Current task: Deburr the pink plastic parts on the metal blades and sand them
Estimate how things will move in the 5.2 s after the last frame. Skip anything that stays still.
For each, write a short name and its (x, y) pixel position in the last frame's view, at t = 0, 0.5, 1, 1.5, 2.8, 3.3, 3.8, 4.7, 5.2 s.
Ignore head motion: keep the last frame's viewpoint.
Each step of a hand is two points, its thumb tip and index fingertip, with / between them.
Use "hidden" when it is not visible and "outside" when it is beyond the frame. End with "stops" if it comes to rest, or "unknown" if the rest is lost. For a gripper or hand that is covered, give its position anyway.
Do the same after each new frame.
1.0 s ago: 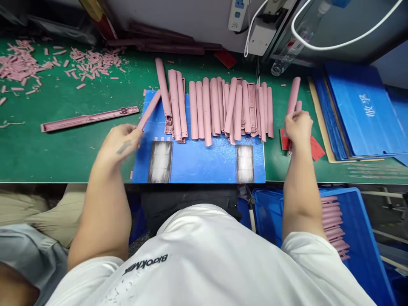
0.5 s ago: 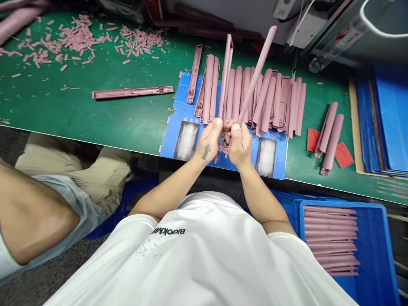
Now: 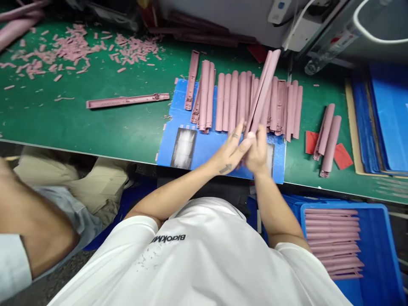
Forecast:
pink plastic shell: (258, 98) (320, 127) (320, 127) (320, 127) hidden hidden hidden hidden hidden
pink plastic shell: (263, 99) (323, 127) (323, 127) (323, 127) hidden hidden hidden hidden hidden
pink plastic shell: (191, 80) (192, 73) (211, 95) (227, 99) hidden hidden hidden hidden hidden
pink plastic shell: (298, 112) (297, 109) (286, 97) (233, 101) hidden hidden hidden hidden hidden
pink plastic shell: hidden hidden hidden hidden (210, 88) (272, 101) (313, 110) (304, 128) (304, 128)
pink plastic shell: hidden hidden hidden hidden (246, 106) (250, 104) (319, 108) (307, 128) (307, 128)
pink plastic shell: hidden hidden hidden hidden hidden hidden hidden (197, 101) (212, 111)
pink plastic shell: hidden hidden hidden hidden hidden hidden hidden (294, 94) (239, 105)
left hand: (245, 135)/(248, 119) (197, 85)/(188, 89) (210, 116)/(218, 126) (222, 130)/(230, 128) (206, 116)/(216, 124) unknown
right hand: (257, 127)/(252, 122) (297, 118)/(297, 120) (272, 121)/(268, 121) (229, 138)/(223, 124) (237, 121)/(236, 123) (235, 124)/(228, 126) (300, 121)/(303, 119) (281, 115)/(275, 116) (228, 138)/(220, 134)

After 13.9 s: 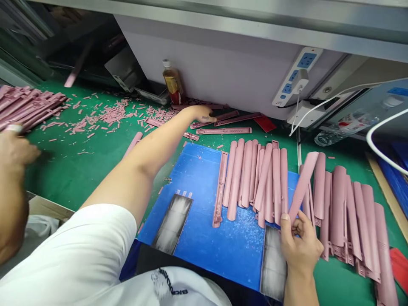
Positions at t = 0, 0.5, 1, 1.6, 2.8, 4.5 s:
bunch of pink plastic shells: (223, 119) (229, 126) (238, 166) (238, 175) (245, 169) (245, 169)
left hand: (220, 125)/(216, 114) (230, 135)/(228, 125) (236, 170)/(241, 164) (232, 183)/(230, 179) (239, 209)/(246, 193) (201, 118)/(200, 108)

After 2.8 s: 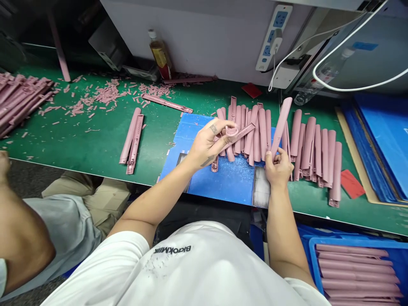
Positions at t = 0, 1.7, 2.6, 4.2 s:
long pink plastic channel: (168, 104) (168, 104) (168, 104) (144, 137)
pink plastic shell: (190, 80) (194, 77) (231, 111) (243, 129)
left hand: (231, 136)/(236, 129) (193, 88)/(191, 79) (233, 121)/(232, 130) (150, 146)/(147, 124)

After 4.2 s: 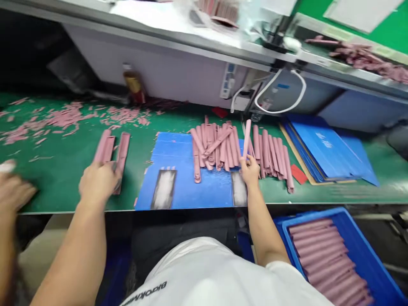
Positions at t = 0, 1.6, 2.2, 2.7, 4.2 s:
red sanding pad: (298, 174) (298, 174) (298, 174) (298, 174) (216, 183)
pair of pink plastic shells: (288, 168) (288, 168) (290, 168) (282, 169) (196, 209)
left hand: (130, 165)/(125, 144) (217, 135)/(221, 134) (215, 152)/(214, 143) (217, 163)/(214, 152) (192, 216)/(191, 204)
right hand: (243, 156)/(244, 158) (239, 147)/(241, 148) (290, 170)/(292, 174) (280, 181)/(275, 178) (221, 200)/(210, 183)

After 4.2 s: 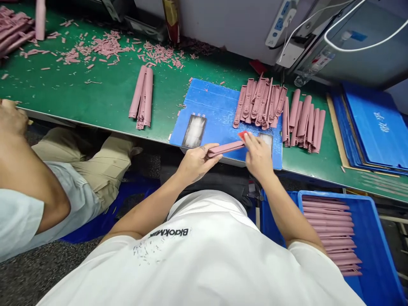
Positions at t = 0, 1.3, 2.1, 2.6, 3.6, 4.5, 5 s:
red sanding pad: (244, 136) (241, 140) (241, 143) (231, 138) (282, 148) (326, 156) (268, 131)
pair of pink plastic shells: (224, 149) (219, 150) (211, 146) (208, 149) (209, 113) (214, 107) (216, 104)
pair of pink plastic shells: hidden hidden hidden hidden hidden (264, 130) (253, 133)
left hand: (220, 155)/(218, 147) (213, 160)/(213, 151) (198, 151)/(197, 145) (201, 160)/(201, 152) (208, 130)/(208, 120) (250, 121)/(248, 114) (233, 124)/(236, 118)
right hand: (245, 153)/(237, 135) (239, 153)/(229, 137) (244, 149)/(237, 132) (224, 152)/(213, 138) (279, 154)/(283, 136) (319, 161)/(328, 146) (268, 136)/(265, 135)

